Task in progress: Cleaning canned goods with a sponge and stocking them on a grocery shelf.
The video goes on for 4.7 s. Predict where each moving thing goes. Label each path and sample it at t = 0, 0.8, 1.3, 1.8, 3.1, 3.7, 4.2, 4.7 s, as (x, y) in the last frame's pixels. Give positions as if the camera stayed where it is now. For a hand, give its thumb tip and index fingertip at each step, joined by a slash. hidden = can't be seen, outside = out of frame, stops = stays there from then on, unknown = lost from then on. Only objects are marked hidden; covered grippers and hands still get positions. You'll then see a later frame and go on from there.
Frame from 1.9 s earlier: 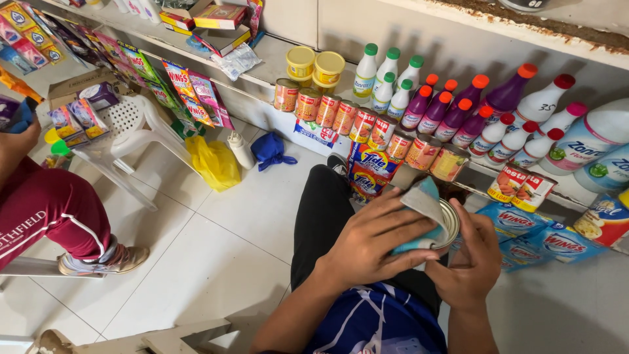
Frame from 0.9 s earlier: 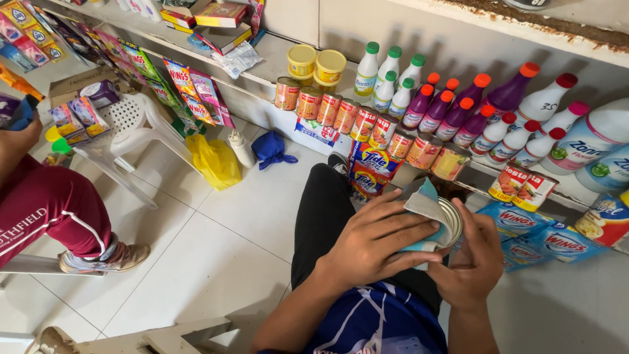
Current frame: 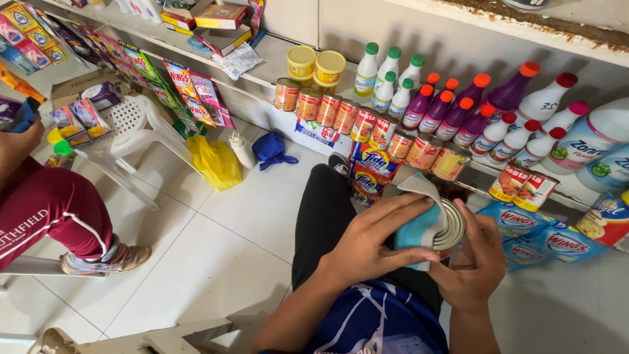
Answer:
left hand: (433, 263)/(428, 203) (416, 257)/(421, 198) (419, 262)/(420, 199) (420, 263)/(421, 199) (421, 257)/(421, 196) stops
right hand: (425, 253)/(458, 206) (423, 263)/(471, 211) (424, 262)/(466, 215) (425, 263)/(465, 216) (424, 260)/(463, 213) stops

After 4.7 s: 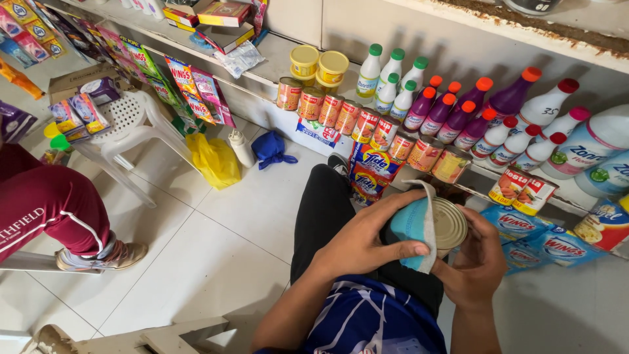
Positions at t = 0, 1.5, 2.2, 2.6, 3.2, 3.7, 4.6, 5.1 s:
blue and grey sponge cloth: (415, 224) (415, 224) (415, 226) (417, 226) (422, 226) (435, 223) (440, 217) (439, 219)
red corned beef can: (449, 226) (449, 227) (447, 228) (444, 229) (444, 244) (443, 250) (449, 245) (449, 246)
left hand: (422, 254)/(423, 195) (423, 256)/(424, 198) (424, 255)/(427, 213) (424, 254)/(427, 220) (425, 256)/(432, 226) (423, 253)/(432, 227) (433, 252)/(443, 211) (434, 254)/(443, 211)
right hand: (423, 257)/(462, 212) (423, 259)/(462, 212) (418, 258)/(457, 212) (415, 256)/(450, 212) (414, 261)/(450, 214) (417, 257)/(446, 221) (426, 251)/(447, 217) (427, 256)/(450, 217)

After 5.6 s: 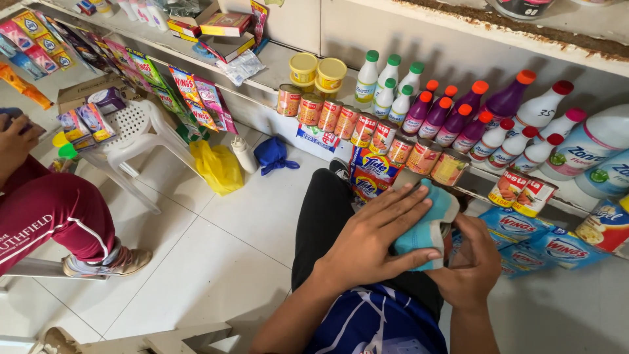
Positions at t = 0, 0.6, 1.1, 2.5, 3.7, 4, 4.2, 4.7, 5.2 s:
red corned beef can: (448, 243) (450, 246) (453, 248) (449, 246) (446, 248) (447, 248) (449, 243) (446, 253) (438, 230)
left hand: (433, 256)/(428, 200) (428, 258)/(428, 228) (430, 257)/(444, 222) (434, 255)/(436, 211) (433, 257)/(436, 214) (434, 257)/(427, 218) (423, 257)/(424, 232) (426, 258)/(435, 220) (421, 259)/(433, 227)

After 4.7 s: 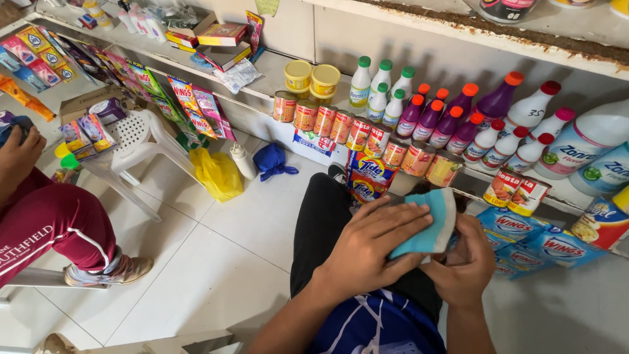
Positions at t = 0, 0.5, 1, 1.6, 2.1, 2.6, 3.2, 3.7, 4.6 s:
blue and grey sponge cloth: (428, 223) (428, 228) (424, 219) (436, 235) (414, 218) (408, 218) (397, 208) (390, 197) (369, 187)
red corned beef can: (441, 253) (433, 229) (439, 247) (431, 225) (431, 234) (442, 215) (438, 196) (431, 190) (416, 190)
left hand: (420, 256)/(427, 218) (415, 257)/(426, 226) (427, 254)/(425, 212) (417, 265)/(434, 230) (415, 241)/(422, 196) (415, 225)/(428, 210) (407, 221)/(414, 220) (402, 220)/(402, 187) (375, 198)/(386, 188)
right hand: (420, 255)/(447, 219) (417, 254)/(452, 210) (417, 255)/(444, 215) (418, 255)/(452, 216) (410, 257)/(443, 213) (435, 236)/(460, 208) (418, 219)/(439, 190) (412, 213)/(433, 182) (445, 181)/(401, 167)

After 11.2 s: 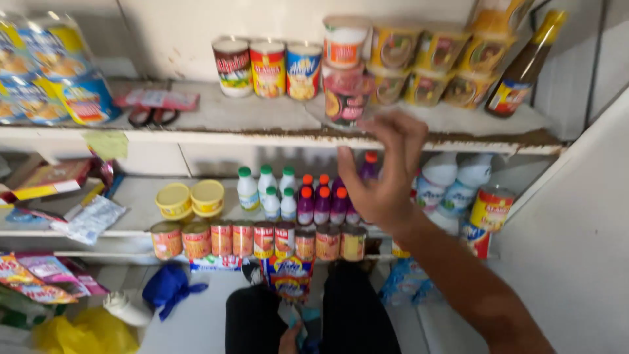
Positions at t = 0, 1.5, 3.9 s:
yellow-labelled can: (353, 244) (353, 244) outside
right hand: (343, 145)/(360, 122) (353, 295)/(365, 268) outside

